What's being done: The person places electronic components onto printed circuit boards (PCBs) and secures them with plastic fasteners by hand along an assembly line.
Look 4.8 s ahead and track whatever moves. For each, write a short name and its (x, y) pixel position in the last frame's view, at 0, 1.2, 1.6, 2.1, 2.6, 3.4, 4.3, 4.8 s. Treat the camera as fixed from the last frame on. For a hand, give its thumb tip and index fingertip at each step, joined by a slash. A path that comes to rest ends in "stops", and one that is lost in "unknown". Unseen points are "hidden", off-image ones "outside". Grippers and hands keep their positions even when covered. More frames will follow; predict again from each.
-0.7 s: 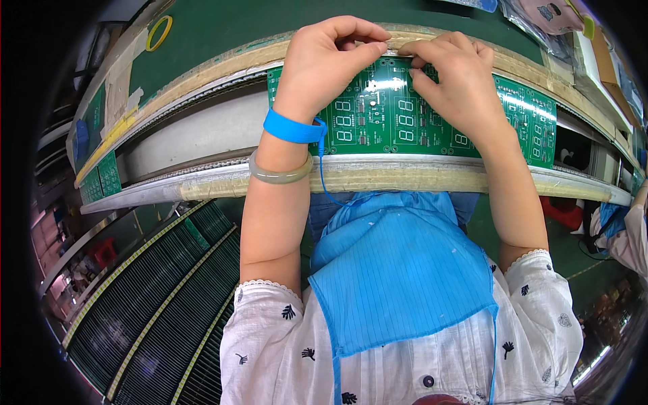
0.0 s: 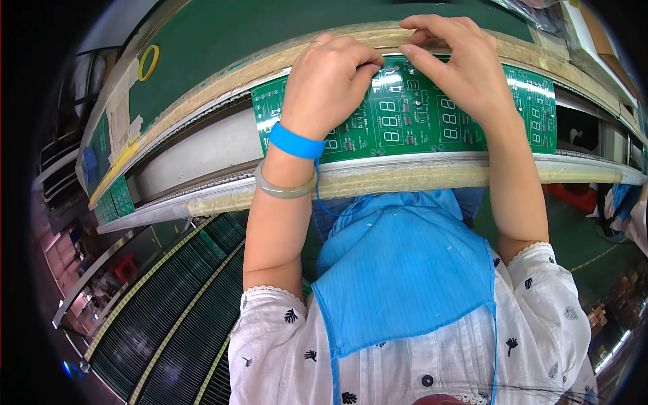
small electronic component: hidden hidden hidden hidden hidden hidden (403, 5) (374, 50)
left hand: (372, 67)/(374, 60) (375, 69)/(379, 66) (367, 68)/(372, 63) (373, 69)/(377, 69) outside outside outside (302, 40)/(305, 31)
right hand: (409, 49)/(404, 23) (408, 51)/(404, 26) (410, 49)/(407, 25) (416, 48)/(420, 29) outside outside (413, 3)/outside (381, 48)/(383, 45)

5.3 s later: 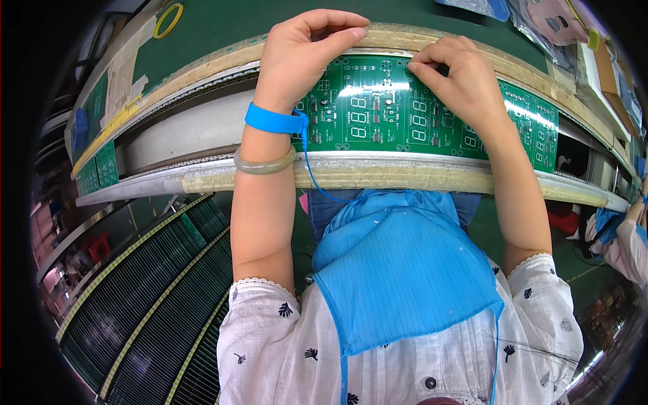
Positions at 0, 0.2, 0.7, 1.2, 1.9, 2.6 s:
small electronic component: (368, 28) (369, 32) (372, 36) (369, 42) (371, 63) (375, 64)
left hand: (361, 34)/(363, 23) (362, 36)/(364, 28) (364, 39)/(366, 32) (365, 44)/(369, 32) (362, 64)/(367, 53) (364, 66)/(368, 59)

